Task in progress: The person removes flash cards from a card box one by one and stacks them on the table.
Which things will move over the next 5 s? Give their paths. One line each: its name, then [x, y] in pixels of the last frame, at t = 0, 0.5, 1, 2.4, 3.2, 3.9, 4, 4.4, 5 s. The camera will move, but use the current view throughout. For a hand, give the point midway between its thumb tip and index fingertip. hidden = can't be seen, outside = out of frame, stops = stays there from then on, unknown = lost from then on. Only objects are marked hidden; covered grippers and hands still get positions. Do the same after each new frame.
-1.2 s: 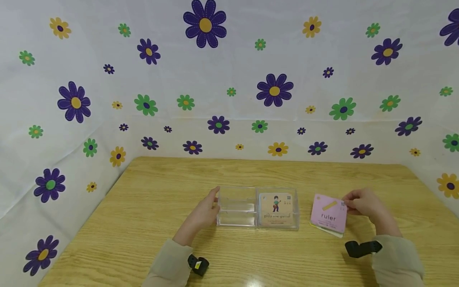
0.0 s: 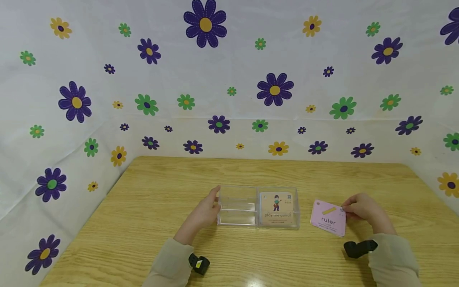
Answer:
right hand: [330, 206] [329, 206] [330, 207] [330, 205] [320, 203] [321, 207] [322, 208] [322, 208] [321, 204]

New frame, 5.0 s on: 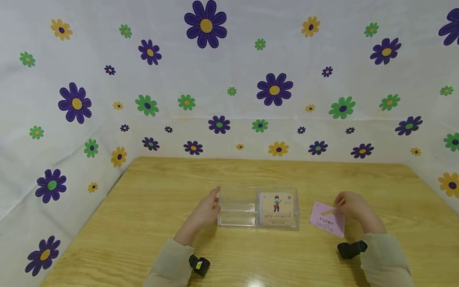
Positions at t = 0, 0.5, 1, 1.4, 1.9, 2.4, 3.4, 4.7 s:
right hand: [321, 204] [302, 185] [285, 189] [279, 192] [278, 193] [278, 194] [280, 193] [284, 189]

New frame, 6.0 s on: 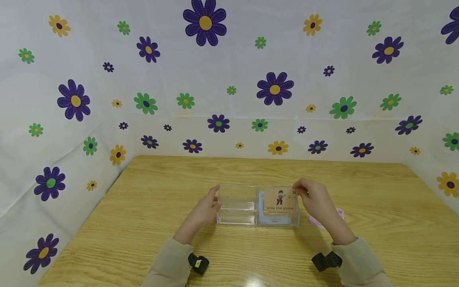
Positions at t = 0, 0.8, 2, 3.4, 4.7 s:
orange play the guitar flash card: [280, 203] [281, 199] [298, 192] [322, 198] [327, 213]
right hand: [284, 186] [286, 184] [305, 178] [327, 184] [330, 200]

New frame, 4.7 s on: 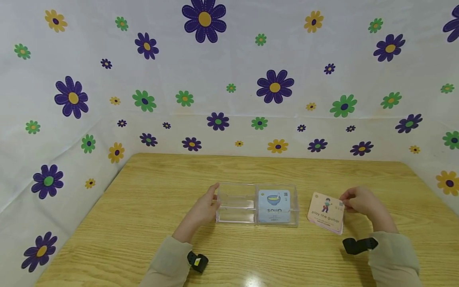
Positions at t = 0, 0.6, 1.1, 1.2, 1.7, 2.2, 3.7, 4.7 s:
right hand: [329, 199] [328, 203] [326, 203] [325, 203] [324, 205] [324, 206] [327, 199] [303, 186]

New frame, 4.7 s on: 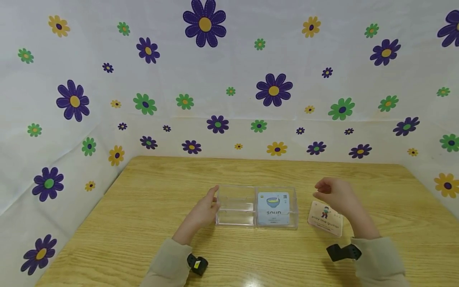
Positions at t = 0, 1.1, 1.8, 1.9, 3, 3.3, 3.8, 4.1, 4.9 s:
blue soup flash card: [273, 208] [273, 208] [274, 209] [275, 209] [281, 204] [284, 198] [299, 194] [312, 195] [324, 197]
right hand: [302, 188] [276, 193] [276, 195] [276, 196] [283, 189] [289, 184] [303, 180] [315, 180] [327, 182]

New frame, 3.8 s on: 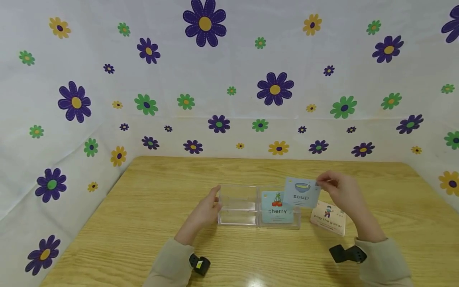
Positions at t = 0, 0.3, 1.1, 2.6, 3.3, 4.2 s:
blue soup flash card: [301, 193] [314, 194] [327, 196] [329, 212] [328, 214] [328, 215]
right hand: [305, 179] [317, 179] [329, 181] [330, 199] [329, 203] [328, 205]

